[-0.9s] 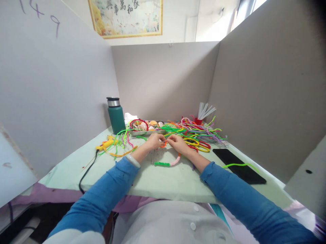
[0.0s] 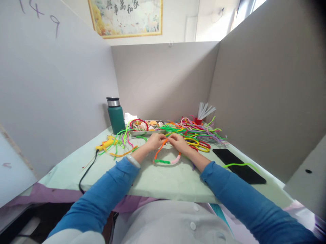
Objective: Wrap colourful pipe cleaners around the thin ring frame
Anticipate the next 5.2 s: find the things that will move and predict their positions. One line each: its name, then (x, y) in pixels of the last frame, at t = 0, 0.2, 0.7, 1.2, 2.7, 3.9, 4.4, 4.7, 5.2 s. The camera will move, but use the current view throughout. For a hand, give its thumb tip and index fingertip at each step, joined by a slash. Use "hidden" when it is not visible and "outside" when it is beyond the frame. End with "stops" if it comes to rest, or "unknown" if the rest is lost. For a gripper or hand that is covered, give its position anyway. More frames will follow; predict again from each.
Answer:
orange pipe cleaner: (160, 148) (160, 147) (162, 138) (159, 135) (159, 134) (160, 134) (158, 130) (157, 132) (159, 134)

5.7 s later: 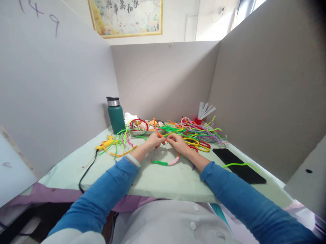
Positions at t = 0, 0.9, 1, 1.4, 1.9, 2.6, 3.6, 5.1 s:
orange pipe cleaner: (158, 133) (160, 134) (160, 133) (161, 133) (161, 132) (165, 137) (166, 138) (164, 145)
left hand: (166, 139)/(165, 143) (169, 137)/(164, 141) (168, 137)/(164, 141) (166, 136)/(163, 140) (165, 136)/(165, 137) (167, 138)/(167, 137) (169, 138)/(168, 139) (170, 138)/(168, 142)

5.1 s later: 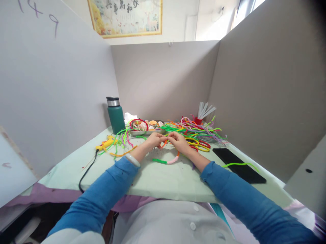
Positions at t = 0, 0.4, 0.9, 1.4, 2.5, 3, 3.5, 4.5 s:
orange pipe cleaner: (164, 144) (164, 144) (165, 144) (165, 145) (165, 144) (163, 139) (161, 132) (161, 135)

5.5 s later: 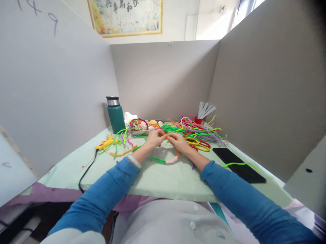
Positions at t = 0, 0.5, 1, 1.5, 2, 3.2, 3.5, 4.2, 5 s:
orange pipe cleaner: (164, 135) (165, 136) (166, 138) (166, 138) (166, 138) (162, 148) (162, 148) stops

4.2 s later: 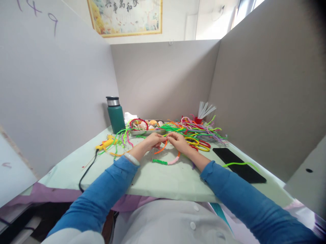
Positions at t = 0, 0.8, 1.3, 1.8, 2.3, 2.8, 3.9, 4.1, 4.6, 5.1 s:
orange pipe cleaner: (163, 148) (164, 148) (163, 140) (161, 132) (164, 135) (166, 136) stops
left hand: (169, 139)/(164, 142) (165, 140)/(165, 140) (167, 139)/(166, 142) (168, 137)/(166, 143) (167, 137)/(167, 142) (167, 137)/(167, 142) (166, 136)/(165, 138) (166, 136)/(165, 136) (167, 136)/(168, 137) (166, 138)/(168, 136)

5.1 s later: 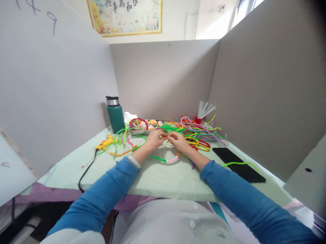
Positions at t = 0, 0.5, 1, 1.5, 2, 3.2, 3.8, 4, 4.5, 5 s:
orange pipe cleaner: (166, 138) (166, 138) (166, 138) (165, 138) (165, 139) (164, 140) (160, 148) (161, 148) (163, 148) (164, 148)
left hand: (166, 138)/(168, 136) (167, 138)/(167, 138) (167, 137)/(168, 138) (166, 138)/(167, 138) (167, 138)/(167, 139) (166, 138)/(165, 139) (167, 138)/(165, 140) (167, 138)/(165, 140) (168, 139)/(165, 143) (168, 138)/(166, 139)

